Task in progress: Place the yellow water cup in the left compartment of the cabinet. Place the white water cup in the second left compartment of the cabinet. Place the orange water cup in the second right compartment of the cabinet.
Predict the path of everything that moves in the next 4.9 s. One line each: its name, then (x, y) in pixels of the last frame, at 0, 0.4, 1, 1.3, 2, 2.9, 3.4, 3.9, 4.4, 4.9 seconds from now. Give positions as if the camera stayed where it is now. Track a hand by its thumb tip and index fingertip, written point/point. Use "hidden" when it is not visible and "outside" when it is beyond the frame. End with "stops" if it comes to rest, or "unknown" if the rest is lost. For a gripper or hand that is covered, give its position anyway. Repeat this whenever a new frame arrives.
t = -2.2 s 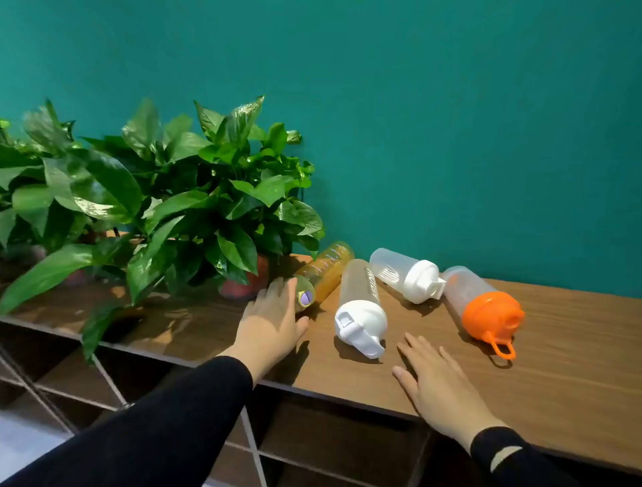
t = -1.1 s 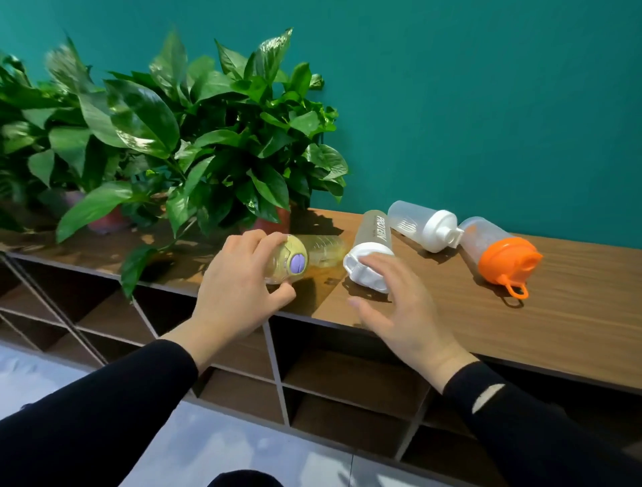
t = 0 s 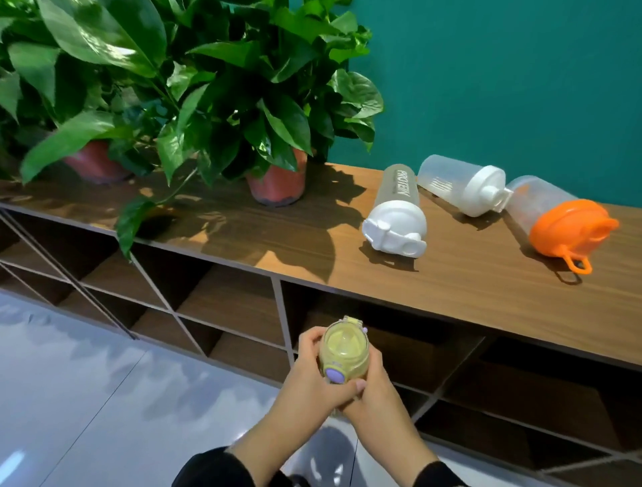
yellow water bottle with purple button: (344, 351) (332, 315) (331, 311) (331, 314) (334, 319) stops
grey protein shaker with white lid: (396, 210) (396, 210) (396, 210) (396, 210) (382, 201) (452, 381) (409, 345) (408, 332) (414, 337) (414, 337)
left hand: (361, 386)/(334, 332) (346, 340)/(324, 302) (331, 330)/(327, 296) (335, 332)/(324, 299) (375, 200)/(366, 197) (477, 450)/(446, 328) (419, 363)/(408, 321) (416, 337)/(394, 314) (410, 341)/(377, 323) (480, 258)/(468, 241)
right hand: (321, 393)/(346, 336) (329, 344)/(344, 318) (334, 334)/(360, 299) (340, 339)/(357, 309) (389, 212)/(401, 187) (408, 480)/(447, 359) (390, 378)/(415, 340) (401, 350)/(422, 333) (436, 387)/(429, 381) (595, 231)/outside

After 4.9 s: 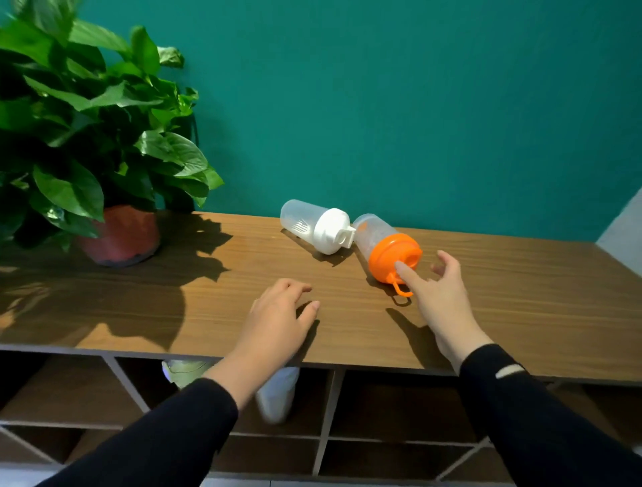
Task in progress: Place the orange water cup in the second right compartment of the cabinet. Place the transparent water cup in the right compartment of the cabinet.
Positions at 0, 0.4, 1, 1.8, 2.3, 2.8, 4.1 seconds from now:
shaker cup with orange lid: (386, 249) (384, 247) (425, 337) (401, 426) (384, 403) (376, 398) (375, 398)
left hand: (317, 298)/(310, 282) (325, 304)/(310, 280) (401, 384)/(401, 299) (412, 470)/(392, 398) (379, 423)/(367, 387) (369, 419)/(371, 421) (294, 283)/(284, 265)
right hand: (396, 263)/(438, 248) (373, 248)/(423, 229) (469, 355)/(449, 331) (396, 483)/(418, 412) (368, 435)/(401, 403) (366, 422)/(398, 398) (320, 246)/(365, 212)

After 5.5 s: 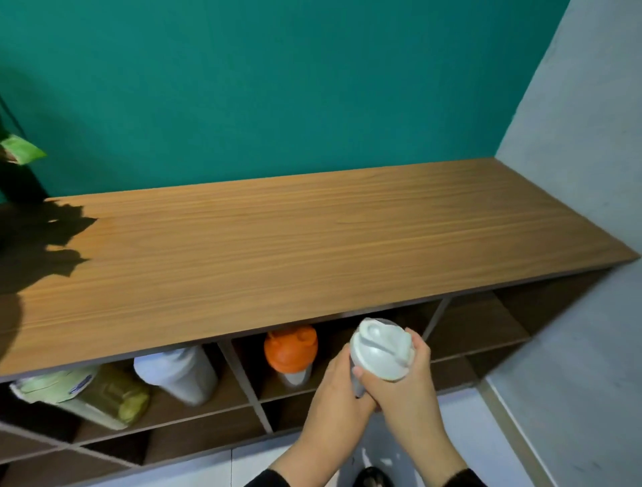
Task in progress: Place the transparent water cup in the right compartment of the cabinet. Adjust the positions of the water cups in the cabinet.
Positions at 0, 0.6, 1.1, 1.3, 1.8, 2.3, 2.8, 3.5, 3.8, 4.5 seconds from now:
transparent shaker cup with white lid: (380, 351) (368, 334) stops
left hand: (392, 377)/(383, 337) (357, 360)/(351, 339) (358, 353)/(353, 343) (355, 354)/(354, 351) (313, 405)/(311, 386) (285, 385)/(271, 355) (290, 374)/(276, 344) (158, 423)/(154, 400) (161, 415)/(157, 386) (126, 419)/(137, 405)
right hand: (351, 372)/(403, 326) (349, 356)/(378, 343) (351, 341)/(384, 330) (352, 338)/(383, 328) (333, 381)/(332, 404) (316, 375)/(310, 345) (318, 375)/(312, 351) (187, 422)/(202, 381) (183, 393)/(201, 342) (165, 429)/(170, 405)

